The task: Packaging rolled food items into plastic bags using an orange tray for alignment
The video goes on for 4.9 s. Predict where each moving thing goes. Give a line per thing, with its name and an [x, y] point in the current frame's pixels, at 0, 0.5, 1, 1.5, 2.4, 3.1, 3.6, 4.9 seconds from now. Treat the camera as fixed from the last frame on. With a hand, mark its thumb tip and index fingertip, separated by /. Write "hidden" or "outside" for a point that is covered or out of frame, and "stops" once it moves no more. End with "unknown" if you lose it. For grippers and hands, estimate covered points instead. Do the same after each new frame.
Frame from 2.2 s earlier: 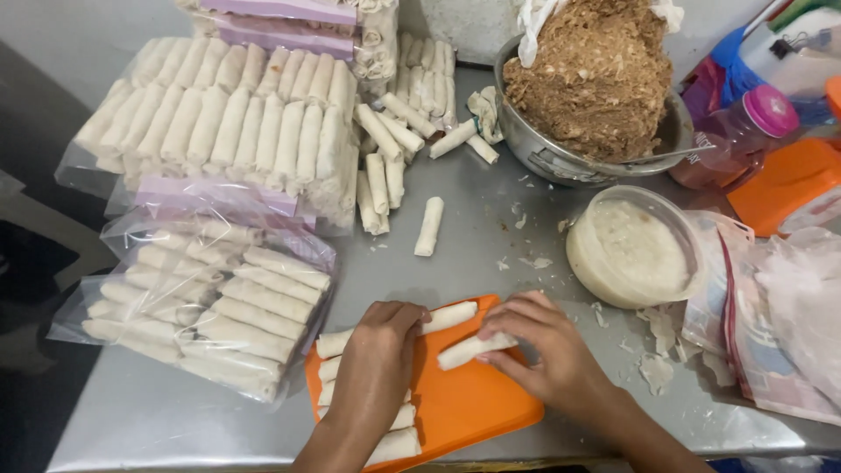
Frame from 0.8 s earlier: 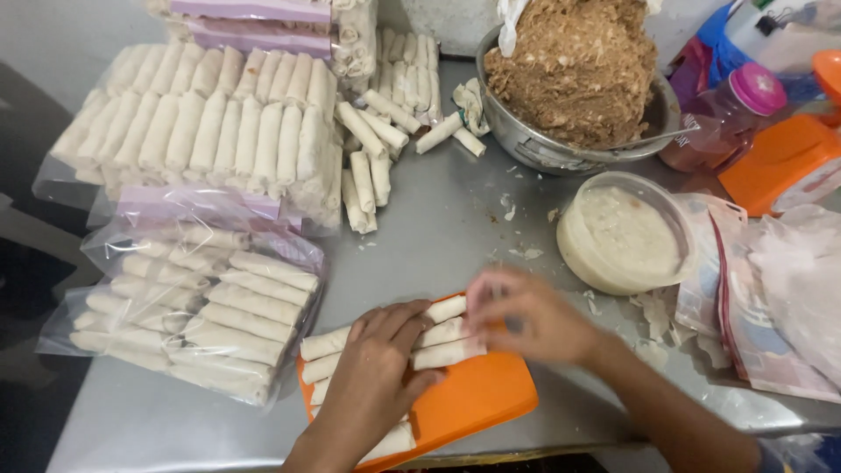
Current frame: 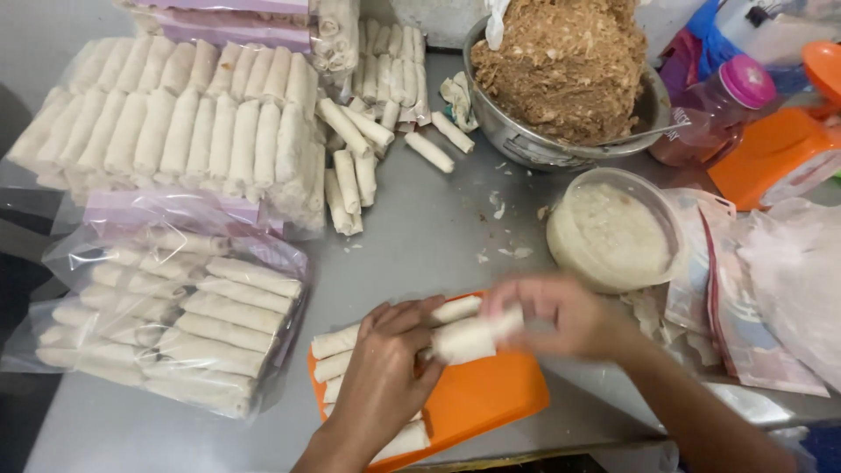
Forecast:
orange tray: [431, 378] [431, 378] [431, 378] [431, 378] [431, 378] [456, 376] stops
white spring roll: [477, 334] [476, 369] stops
white spring roll: [428, 151] [426, 156] [490, 384] [488, 393] stops
white spring roll: [347, 180] [347, 180] [347, 180] [347, 180] [486, 405] [502, 413] stops
white spring roll: [336, 202] [336, 202] [336, 202] [336, 202] [336, 202] [336, 202] [336, 202] [384, 276]
left hand: [434, 360]/[431, 367] [452, 377]/[445, 341] [455, 372]/[445, 340] [467, 397]/[445, 294] [476, 384]/[449, 291] [338, 350]/[332, 301] [414, 343]/[419, 315] [395, 338]/[373, 288]
right hand: [500, 347]/[487, 324] [444, 155]/[432, 159] [501, 394]/[493, 376] [463, 266]/[446, 226] [502, 409]/[505, 407] [542, 327]/[497, 280] [495, 339]/[481, 296] [401, 318]/[389, 254]

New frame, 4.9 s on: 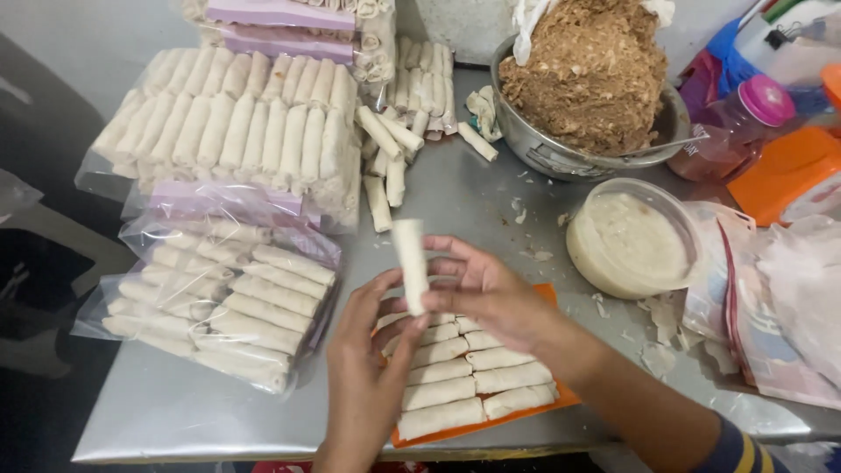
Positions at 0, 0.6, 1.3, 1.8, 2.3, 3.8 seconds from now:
white spring roll: [411, 265] [424, 325] stops
white spring roll: [377, 204] [377, 204] [403, 230] [438, 339] [430, 346] [434, 338]
white spring roll: [378, 131] [378, 131] [378, 131] [378, 131] [378, 131] [438, 232]
white spring roll: [399, 133] [399, 133] [399, 133] [399, 133] [399, 133] [459, 217]
left hand: [423, 319]/[403, 273] [391, 339]/[401, 324] [384, 320]/[379, 286] [449, 350]/[436, 321] [399, 359]/[394, 345] [454, 266]/[438, 233]
right hand: [427, 303]/[415, 247] [433, 338]/[422, 322] [416, 262]/[403, 236] [455, 338]/[444, 318] [448, 351]/[446, 337] [476, 254]/[461, 238]

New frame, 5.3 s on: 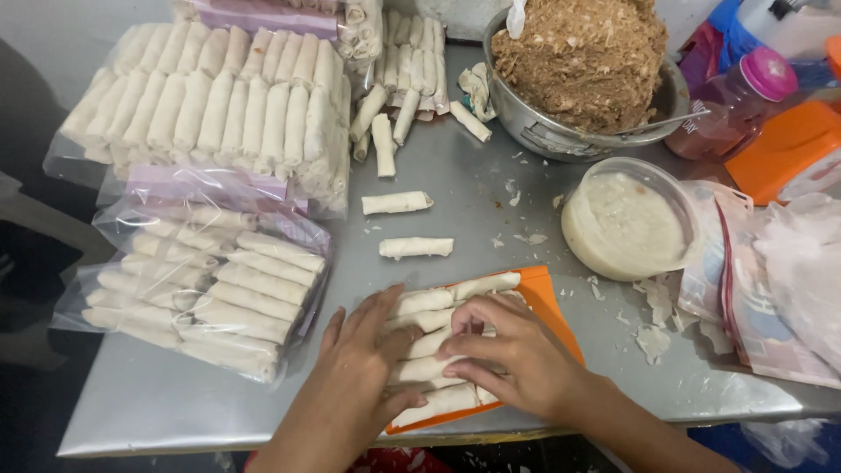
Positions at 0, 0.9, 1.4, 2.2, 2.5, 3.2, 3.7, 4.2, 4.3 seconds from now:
white spring roll: [415, 247] [415, 247] [415, 247] [453, 287] [465, 332] [427, 366] [434, 357] stops
white spring roll: [397, 202] [397, 202] [397, 202] [397, 202] [397, 202] [397, 202] [402, 202] [431, 413] [434, 411]
left hand: [421, 401]/[418, 339] [398, 351]/[414, 338] [410, 381]/[406, 366] [435, 375]/[422, 323] [444, 348]/[442, 318] [425, 409]/[421, 367] [419, 394]/[419, 360] [426, 394]/[423, 361] [444, 439]/[423, 360]
right hand: [445, 371]/[441, 358] [458, 382]/[463, 377] [468, 330]/[455, 322] [462, 294]/[461, 274] [483, 351]/[464, 316] [462, 392]/[451, 373] [423, 203]/[414, 177] [463, 419]/[454, 405] [464, 405]/[455, 392]

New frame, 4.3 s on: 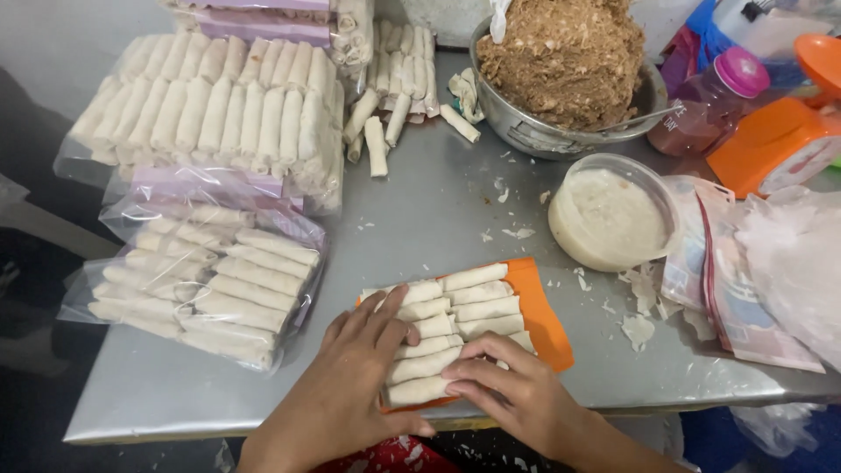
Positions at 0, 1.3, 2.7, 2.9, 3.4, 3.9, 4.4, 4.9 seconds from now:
white spring roll: [423, 390] [388, 373] stops
white spring roll: [376, 147] [376, 147] [415, 183] [443, 209] [464, 272] stops
white spring roll: [360, 114] [360, 114] [360, 149] [373, 189] [373, 189] [373, 189] [391, 204] [446, 213]
white spring roll: hidden hidden hidden [414, 185] [414, 185] [419, 195] [468, 294] [464, 294]
left hand: [435, 420]/[415, 347] [403, 306]/[371, 260] [410, 293]/[406, 265] [410, 295]/[407, 268] [409, 297]/[407, 268] [419, 277]/[427, 247] [377, 211]/[386, 205] [445, 241]/[436, 199]
right hand: [452, 386]/[444, 374] [447, 271]/[428, 240] [445, 192]/[417, 184] [458, 216]/[438, 196] [483, 273]/[474, 263] [435, 193]/[428, 179] [491, 293]/[485, 274] [491, 262]/[494, 219]

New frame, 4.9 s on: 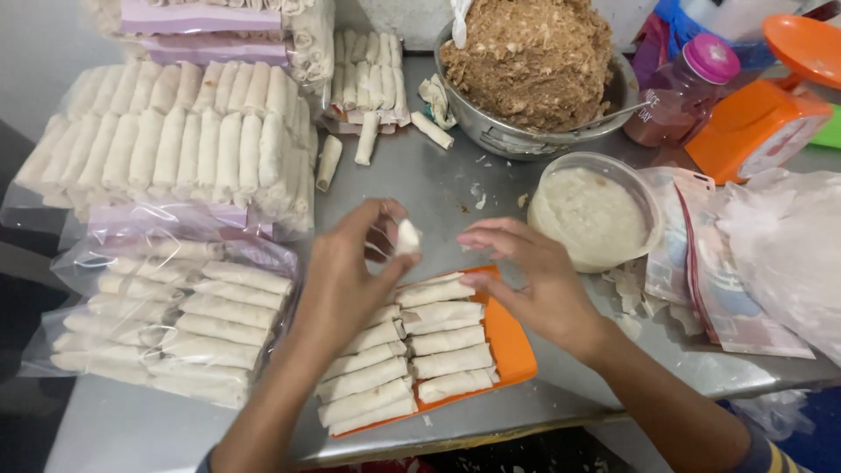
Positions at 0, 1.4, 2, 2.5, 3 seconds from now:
white spring roll: [406, 238] [442, 328] stops
white spring roll: [367, 138] [365, 135] [473, 348] [443, 344] [443, 344]
left hand: [415, 261]/[402, 218] [432, 344]/[420, 311] [423, 339]/[420, 309] [437, 367]/[418, 312] [431, 357]/[410, 305]
right hand: [463, 278]/[462, 235] [345, 155]/[369, 144] [496, 334]/[484, 328] [419, 250]/[437, 253] [336, 175]/[338, 161]

